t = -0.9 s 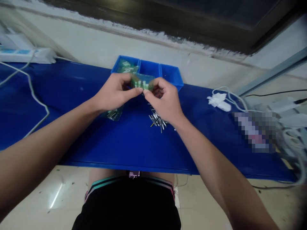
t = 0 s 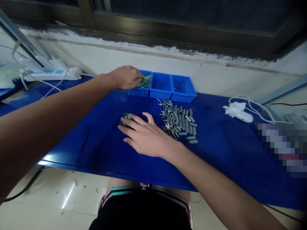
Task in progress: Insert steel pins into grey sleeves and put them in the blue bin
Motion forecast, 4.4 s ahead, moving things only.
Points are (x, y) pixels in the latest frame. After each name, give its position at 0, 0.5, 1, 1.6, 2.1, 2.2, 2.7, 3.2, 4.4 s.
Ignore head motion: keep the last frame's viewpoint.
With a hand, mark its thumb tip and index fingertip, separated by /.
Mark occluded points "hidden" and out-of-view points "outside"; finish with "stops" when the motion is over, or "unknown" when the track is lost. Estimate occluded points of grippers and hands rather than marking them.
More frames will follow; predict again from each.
small green bag of pins: (148, 86) (145, 80) (145, 78) (144, 75) (144, 75) (144, 75) hidden hidden hidden
small green bag of pins: (127, 120) (124, 125) (126, 129) (141, 109) (153, 97) (150, 91) (141, 80) stops
right hand: (125, 137)/(118, 128) (131, 135)/(121, 131) (132, 135)/(123, 131) (149, 107)/(141, 100) (161, 98)/(163, 86) (164, 99)/(162, 87) (167, 117)/(163, 119) (165, 110)/(162, 108) (172, 104)/(159, 97)

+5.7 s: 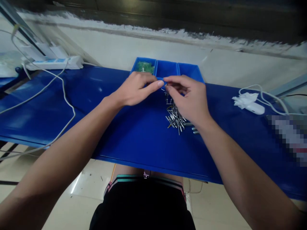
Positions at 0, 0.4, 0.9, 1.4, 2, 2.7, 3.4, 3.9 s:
thin steel pin: (164, 82) (199, 66) (204, 73) (202, 76) hidden hidden hidden hidden
thin steel pin: hidden hidden hidden hidden hidden hidden (161, 92) (180, 78)
left hand: (165, 84)/(156, 93) (152, 78)/(147, 80) (159, 92)/(158, 92) (154, 89)/(154, 90) (156, 97)/(156, 96) (159, 100)/(161, 96) (159, 92)/(159, 92) (161, 95)/(161, 94)
right hand: (166, 87)/(162, 81) (202, 60)/(199, 73) (207, 74)/(209, 80) (208, 74)/(208, 79) (169, 99)/(168, 97) (168, 97)/(162, 89) (163, 93)/(159, 96) (184, 70)/(183, 66)

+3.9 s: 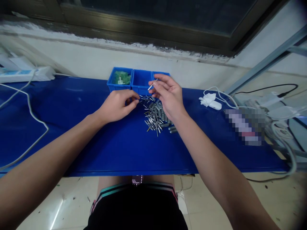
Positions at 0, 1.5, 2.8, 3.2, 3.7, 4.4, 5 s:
thin steel pin: hidden hidden (140, 102) (140, 102) (130, 106) (138, 96) (143, 97)
left hand: (138, 102)/(139, 101) (134, 105)/(137, 107) (135, 99)/(134, 97) (137, 104)/(135, 101) (124, 106)/(123, 108) (136, 98)/(135, 99) (143, 100)/(141, 102)
right hand: (152, 80)/(153, 76) (150, 100)/(149, 101) (174, 77)/(177, 85) (171, 78)/(169, 81) (145, 99)/(143, 100) (140, 96)/(138, 96) (147, 97)/(145, 91)

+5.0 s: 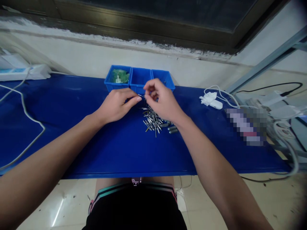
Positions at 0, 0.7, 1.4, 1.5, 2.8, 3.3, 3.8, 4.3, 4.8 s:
thin steel pin: (142, 96) (168, 87) hidden hidden hidden hidden hidden hidden hidden
thin steel pin: hidden hidden (136, 110) (136, 109) (135, 109) (134, 107) (134, 104) (140, 96) (137, 97)
left hand: (141, 100)/(140, 101) (138, 109)/(139, 111) (129, 112)/(132, 107) (129, 112)/(132, 106) (128, 109)/(133, 108) (130, 110)/(134, 108) (131, 107)/(133, 105) (137, 98)/(137, 100) (138, 99)/(136, 101)
right hand: (146, 96)/(143, 90) (170, 82)/(174, 88) (145, 102)/(142, 100) (141, 107)/(136, 106) (138, 112)/(136, 113) (146, 121)/(142, 123) (143, 103)/(134, 107) (140, 93)/(139, 91) (143, 102)/(128, 95)

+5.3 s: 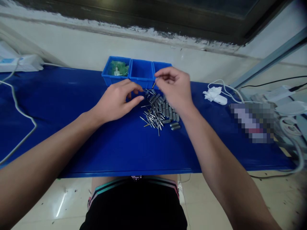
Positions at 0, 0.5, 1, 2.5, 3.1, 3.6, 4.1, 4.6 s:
thin steel pin: (154, 84) (170, 79) hidden hidden hidden hidden hidden hidden
thin steel pin: hidden hidden (147, 107) (141, 91) (171, 78) hidden hidden hidden
left hand: (143, 98)/(142, 95) (145, 110)/(145, 110) (143, 109)/(143, 108) (140, 93)/(137, 90) (144, 104)/(149, 100) (144, 106)/(150, 100) (141, 105)/(143, 102) (139, 102)/(141, 100)
right hand: (155, 79)/(152, 78) (172, 71)/(175, 82) (168, 72)/(168, 82) (142, 86)/(147, 93) (175, 73)/(175, 81) (169, 72)/(169, 81) (144, 103)/(144, 102) (144, 101)/(143, 102)

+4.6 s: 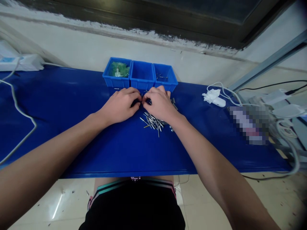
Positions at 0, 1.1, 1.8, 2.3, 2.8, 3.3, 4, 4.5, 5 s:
thin steel pin: hidden hidden (148, 86) (173, 77) (170, 76) hidden hidden hidden hidden
thin steel pin: hidden hidden hidden hidden hidden (137, 99) (133, 89) (138, 90) (167, 78)
left hand: (139, 103)/(141, 101) (135, 99)/(144, 96) (133, 97)/(141, 92) (137, 100)/(142, 97) (138, 102)/(140, 100) (129, 101)/(133, 100) (132, 92)/(136, 90) (141, 91)/(141, 85) (146, 104)/(147, 95)
right hand: (145, 102)/(143, 103) (143, 102)/(144, 107) (148, 83)/(143, 84) (175, 65)/(179, 78) (172, 72)/(174, 81) (162, 76)/(162, 83) (138, 98)/(137, 94) (142, 85)/(146, 93) (172, 71)/(173, 83)

